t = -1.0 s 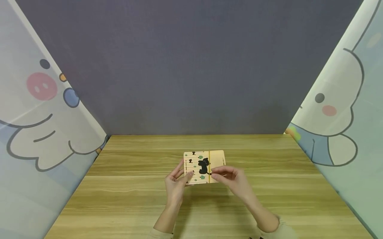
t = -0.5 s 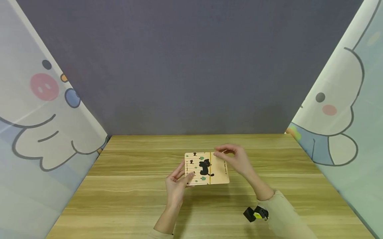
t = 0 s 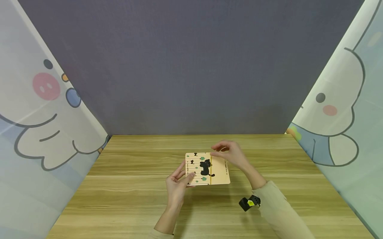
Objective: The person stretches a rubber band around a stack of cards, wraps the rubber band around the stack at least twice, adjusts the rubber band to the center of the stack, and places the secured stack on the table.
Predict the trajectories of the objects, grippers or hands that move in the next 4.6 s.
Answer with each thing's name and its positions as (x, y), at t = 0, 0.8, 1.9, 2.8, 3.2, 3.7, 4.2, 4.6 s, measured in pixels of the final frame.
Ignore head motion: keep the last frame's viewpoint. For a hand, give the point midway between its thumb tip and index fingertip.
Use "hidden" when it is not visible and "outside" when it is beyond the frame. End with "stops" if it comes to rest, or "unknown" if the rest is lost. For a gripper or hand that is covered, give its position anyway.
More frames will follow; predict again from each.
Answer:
stack of cream cards with a black cat print: (207, 169) (209, 169) (209, 168) (209, 169) (206, 166) (202, 162) (201, 158) (201, 157)
yellow rubber band: (211, 169) (211, 169) (211, 168) (209, 169) (207, 166) (204, 162) (202, 158) (202, 157)
left hand: (188, 170) (190, 170) (190, 168) (190, 170) (187, 168) (183, 166) (181, 162) (181, 162)
right hand: (212, 153) (208, 158) (209, 157) (213, 153) (221, 151) (225, 168) (216, 180) (206, 178)

